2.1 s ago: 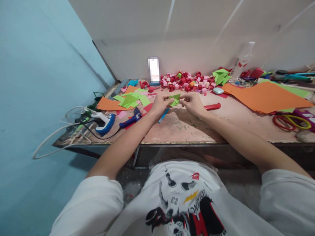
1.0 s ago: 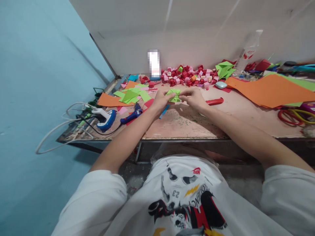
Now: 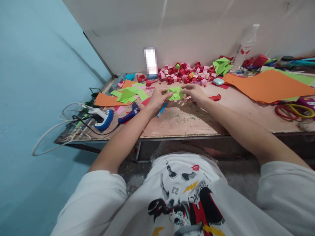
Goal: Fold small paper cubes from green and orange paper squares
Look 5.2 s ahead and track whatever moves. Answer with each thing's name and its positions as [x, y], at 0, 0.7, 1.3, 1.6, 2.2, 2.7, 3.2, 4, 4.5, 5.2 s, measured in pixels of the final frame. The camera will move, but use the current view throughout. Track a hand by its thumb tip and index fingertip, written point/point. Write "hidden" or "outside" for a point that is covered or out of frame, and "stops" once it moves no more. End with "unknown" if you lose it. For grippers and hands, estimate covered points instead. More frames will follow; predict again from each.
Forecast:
folded green paper square: [175, 93] [176, 95] [175, 95] [176, 96] [177, 98] [175, 95] [178, 97] [175, 100] [176, 97] [177, 98]
left hand: [175, 93]/[174, 93] [175, 90]/[175, 90] [174, 95]/[174, 91] [173, 92]/[172, 93] [174, 93]/[172, 93] [171, 90]/[169, 90] [172, 90]/[171, 91] [175, 102]/[175, 103] [175, 95]/[176, 94] [176, 94]/[176, 94]
right hand: [179, 93]/[181, 91] [177, 93]/[176, 91] [175, 94]/[176, 94] [177, 94]/[178, 93] [175, 95]/[178, 96] [177, 94]/[181, 95] [178, 95]/[180, 96] [175, 97]/[172, 88] [178, 98]/[177, 95] [176, 96]/[177, 94]

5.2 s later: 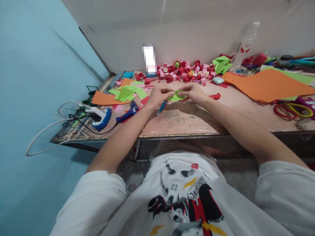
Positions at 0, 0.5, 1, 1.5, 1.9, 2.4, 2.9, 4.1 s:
left hand: [175, 92]/[175, 93] [176, 94]/[175, 92] [176, 92]/[174, 94] [178, 99]/[176, 94] [176, 94]/[174, 94] [176, 93]/[173, 91] [177, 92]/[174, 90] [172, 90]/[170, 93]

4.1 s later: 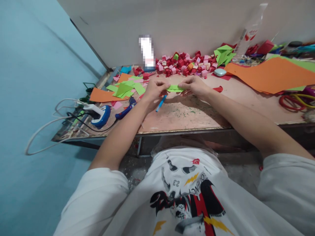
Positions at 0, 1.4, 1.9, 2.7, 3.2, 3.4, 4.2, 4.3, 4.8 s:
folded green paper square: [175, 88] [177, 88] [176, 85] [176, 87] [178, 86] [178, 87] [178, 90] [179, 87] [181, 86]
left hand: [171, 84]/[169, 88] [174, 92]/[174, 87] [175, 88]/[174, 78] [175, 85]/[171, 86] [177, 86]/[172, 87] [175, 87]/[174, 87] [176, 82]/[172, 85] [175, 82]/[173, 84] [177, 86]/[175, 86]

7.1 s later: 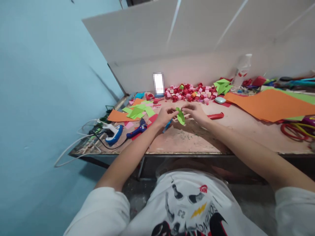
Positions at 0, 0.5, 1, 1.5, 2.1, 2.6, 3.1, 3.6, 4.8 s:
right hand: [181, 111]/[183, 110] [180, 113]/[182, 112] [179, 114]/[179, 115] [181, 115]/[179, 115] [180, 113]/[180, 116] [179, 114]/[181, 116] [178, 113]/[182, 118] [180, 108]/[180, 112] [177, 113]/[180, 115]

